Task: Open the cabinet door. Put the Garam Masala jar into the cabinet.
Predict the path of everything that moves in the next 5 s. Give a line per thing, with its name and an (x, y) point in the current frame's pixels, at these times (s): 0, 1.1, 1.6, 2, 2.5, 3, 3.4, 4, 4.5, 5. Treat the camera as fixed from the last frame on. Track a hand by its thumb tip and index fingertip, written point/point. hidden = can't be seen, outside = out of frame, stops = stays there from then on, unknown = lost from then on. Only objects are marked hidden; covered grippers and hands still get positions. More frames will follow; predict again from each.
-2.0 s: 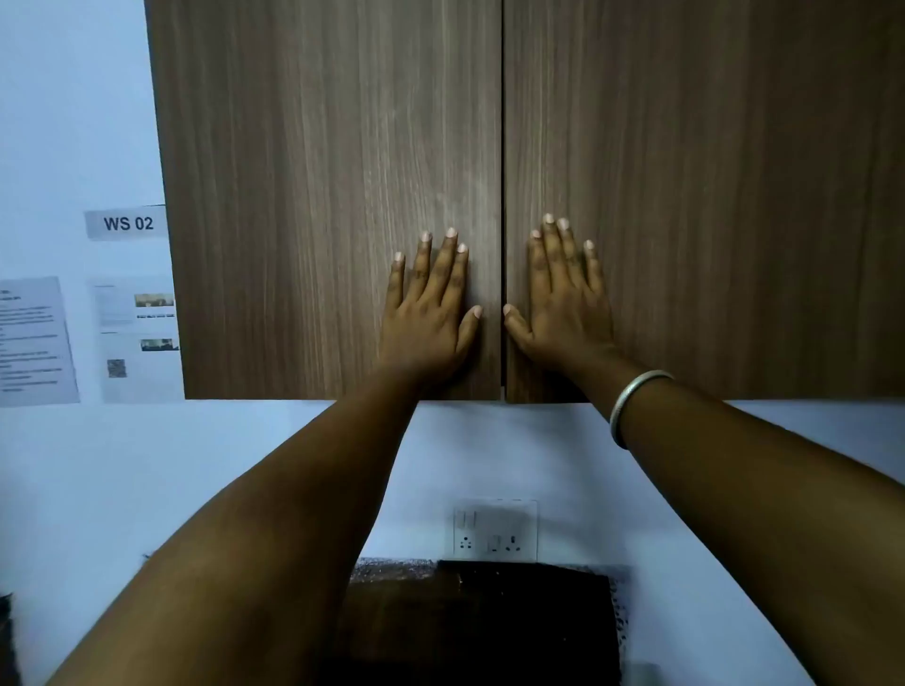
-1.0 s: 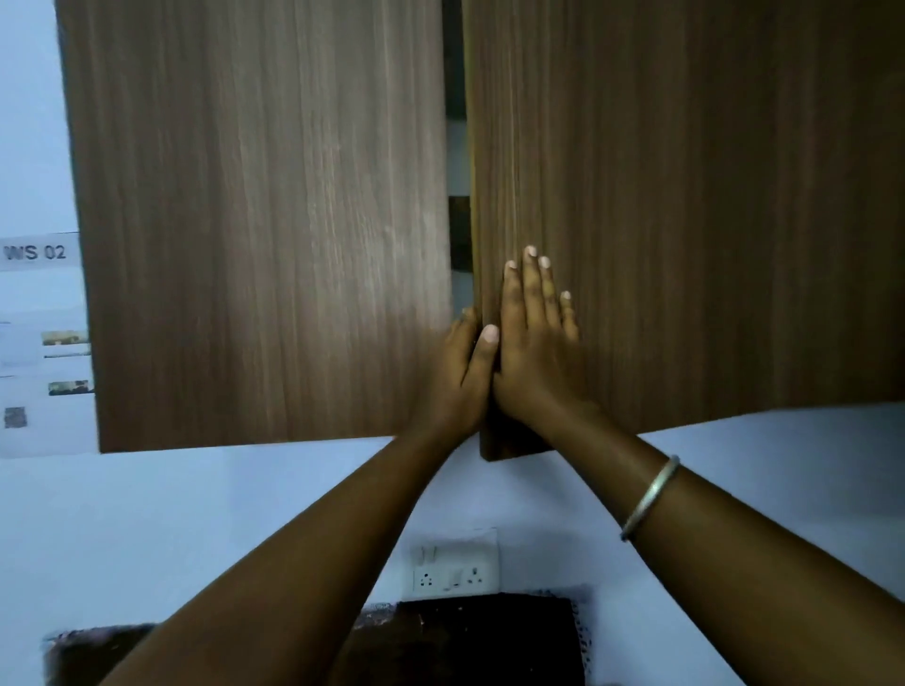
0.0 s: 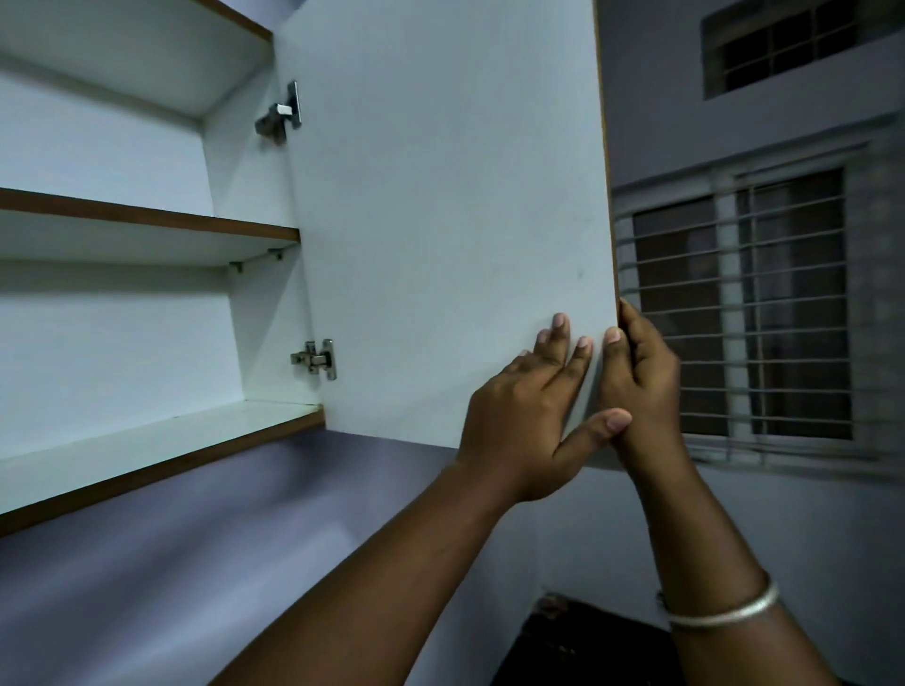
wooden cabinet door with white inner face: (452, 219) (320, 252) hidden hidden hidden hidden hidden hidden hidden hidden
left hand: (616, 405)/(578, 335) outside outside unknown
right hand: (611, 330)/(609, 301) outside outside unknown

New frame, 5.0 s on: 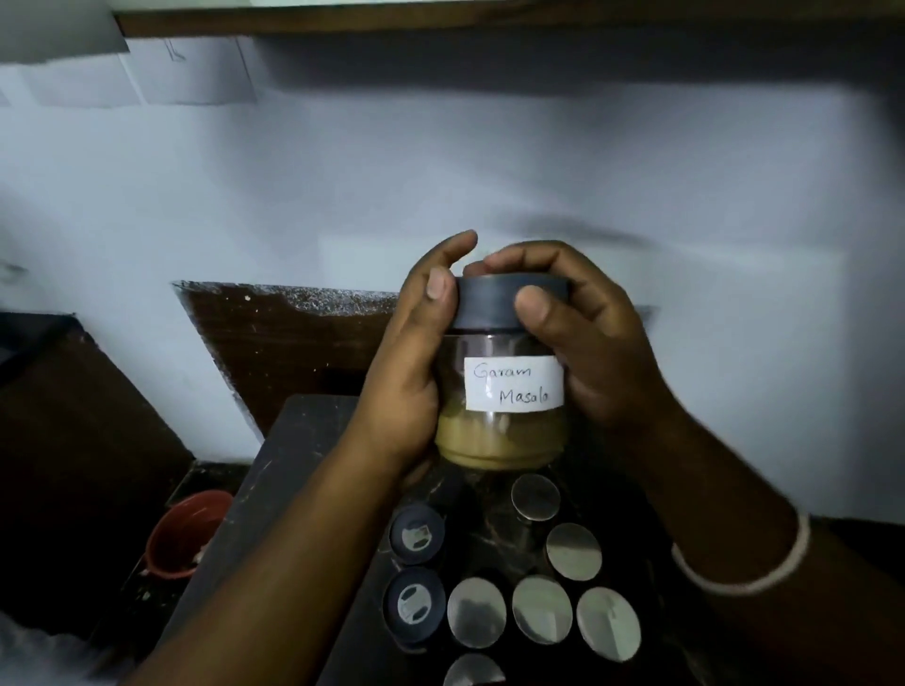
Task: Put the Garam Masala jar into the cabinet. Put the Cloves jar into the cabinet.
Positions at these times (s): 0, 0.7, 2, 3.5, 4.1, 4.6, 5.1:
Garam Masala jar with grey lid: (505, 375) (549, 382) outside outside stops
Cloves jar with steel lid: (533, 505) (533, 505) (533, 505) (533, 505) (517, 491) (501, 445) (494, 441)
left hand: (455, 268)/(478, 238) (481, 271)/(521, 255) (316, 12)/(282, 37) (427, 310)/(434, 280) (462, 515)/(482, 517) (464, 372)/(495, 357) (485, 382)/(479, 337)
right hand: (513, 295)/(495, 268) (584, 270)/(549, 259) outside (408, 318)/(434, 300) (510, 516)/(512, 454) (523, 413)/(513, 358) (548, 359)/(512, 347)

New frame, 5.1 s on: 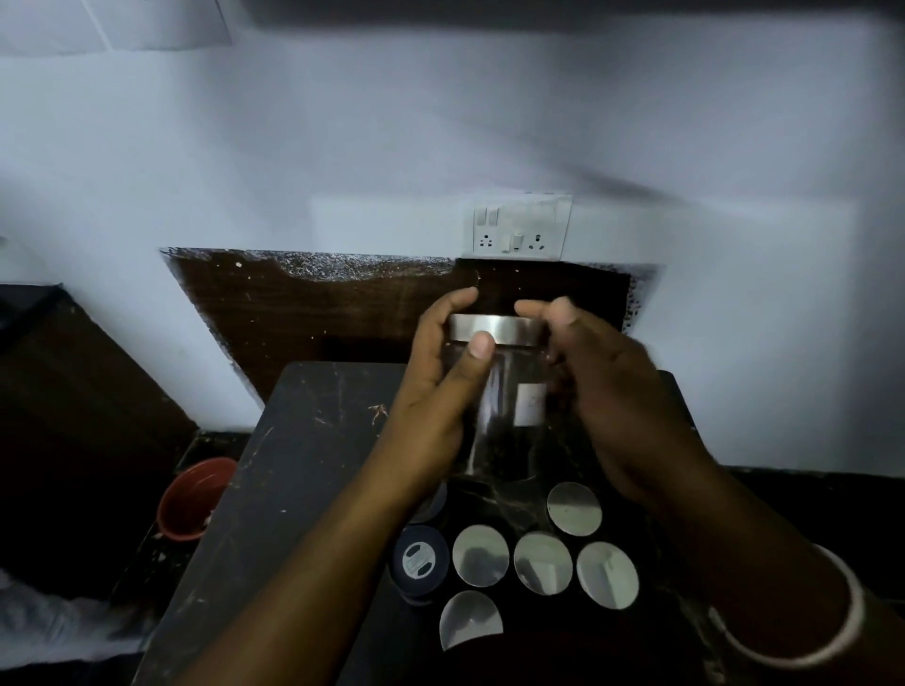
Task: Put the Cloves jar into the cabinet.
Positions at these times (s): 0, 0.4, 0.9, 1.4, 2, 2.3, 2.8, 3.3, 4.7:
Cloves jar with steel lid: (499, 397) (519, 397) (524, 395) (528, 390) (469, 296) outside outside outside hidden
left hand: (488, 338)/(481, 291) (457, 327)/(490, 306) (458, 308)/(505, 266) (450, 297)/(505, 246) (392, 200)/(459, 151) outside outside outside (509, 510)/(525, 498)
right hand: (556, 310)/(516, 301) (558, 336)/(526, 300) (573, 322)/(552, 263) (587, 327)/(571, 250) (532, 260)/(547, 133) outside outside outside (568, 544)/(541, 518)

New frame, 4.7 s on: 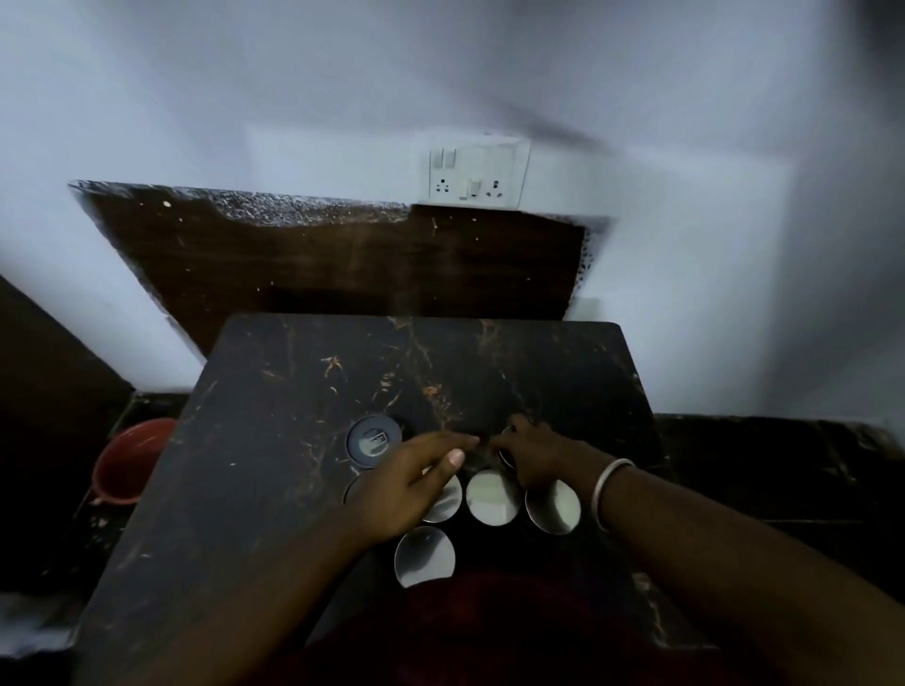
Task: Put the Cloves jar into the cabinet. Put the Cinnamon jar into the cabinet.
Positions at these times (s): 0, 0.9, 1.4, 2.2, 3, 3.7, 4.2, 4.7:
Cinnamon jar with steel lid: (520, 453) (477, 313) (475, 319) (464, 314) outside outside outside outside
left hand: (461, 444)/(477, 434) (463, 285)/(446, 194) (427, 245)/(443, 194) (413, 243)/(440, 188) outside outside outside (344, 44)/(359, 39)
right hand: (517, 479)/(493, 458) (528, 238)/(517, 187) (531, 244)/(527, 179) (512, 246)/(506, 176) outside outside outside (360, 88)/(351, 72)

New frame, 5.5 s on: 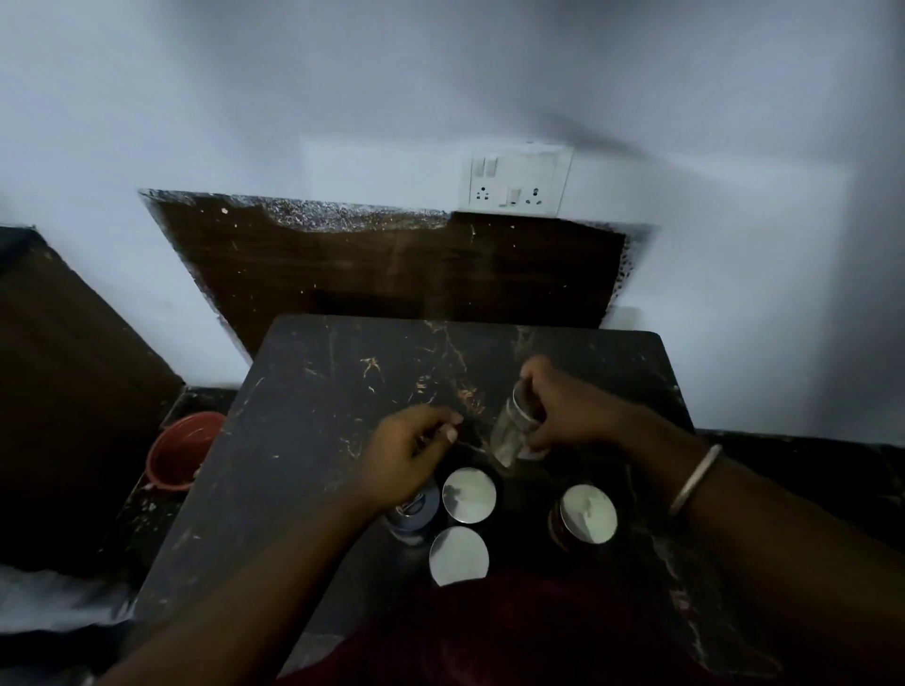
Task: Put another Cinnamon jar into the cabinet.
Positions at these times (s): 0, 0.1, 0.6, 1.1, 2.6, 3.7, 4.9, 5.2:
Cinnamon jar with steel lid: (518, 426) (513, 398) (531, 322) (543, 323) (544, 322) outside outside outside
left hand: (449, 428)/(462, 413) (456, 388)/(462, 361) (478, 255)/(508, 218) (500, 230)/(530, 203) (497, 243)/(534, 205) outside outside outside
right hand: (526, 450)/(516, 387) (534, 416)/(516, 341) (519, 272)/(535, 250) (608, 219)/(552, 220) (623, 199)/(549, 213) outside outside outside

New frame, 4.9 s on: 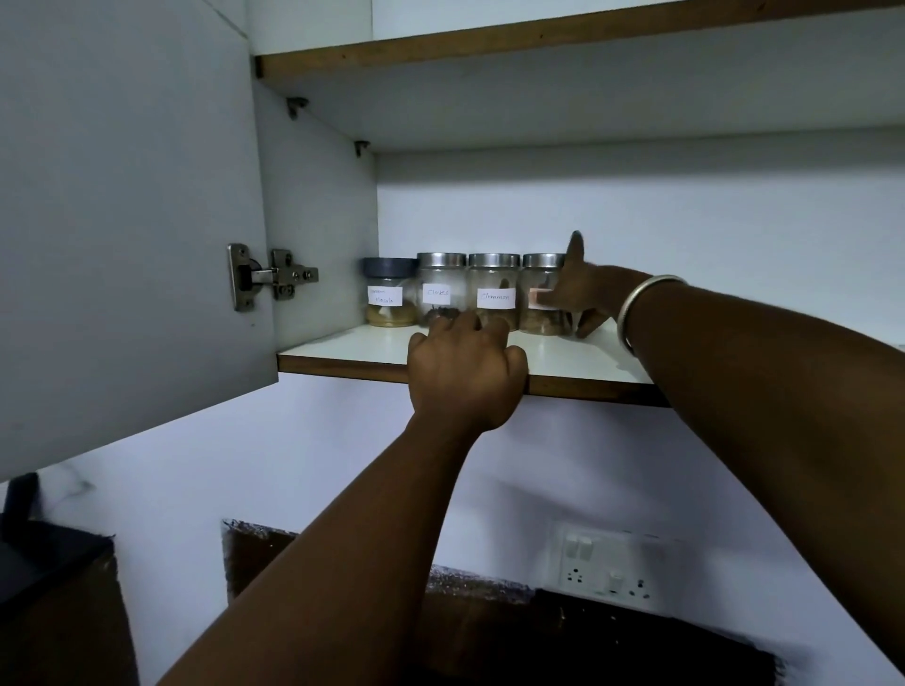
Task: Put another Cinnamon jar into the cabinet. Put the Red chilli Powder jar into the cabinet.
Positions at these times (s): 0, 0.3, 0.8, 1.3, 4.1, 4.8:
left hand: (505, 347)/(490, 350) (502, 348)/(488, 350) (571, 474)/(572, 466) outside unknown
right hand: (524, 298)/(570, 243) (539, 342)/(569, 327) outside outside unknown

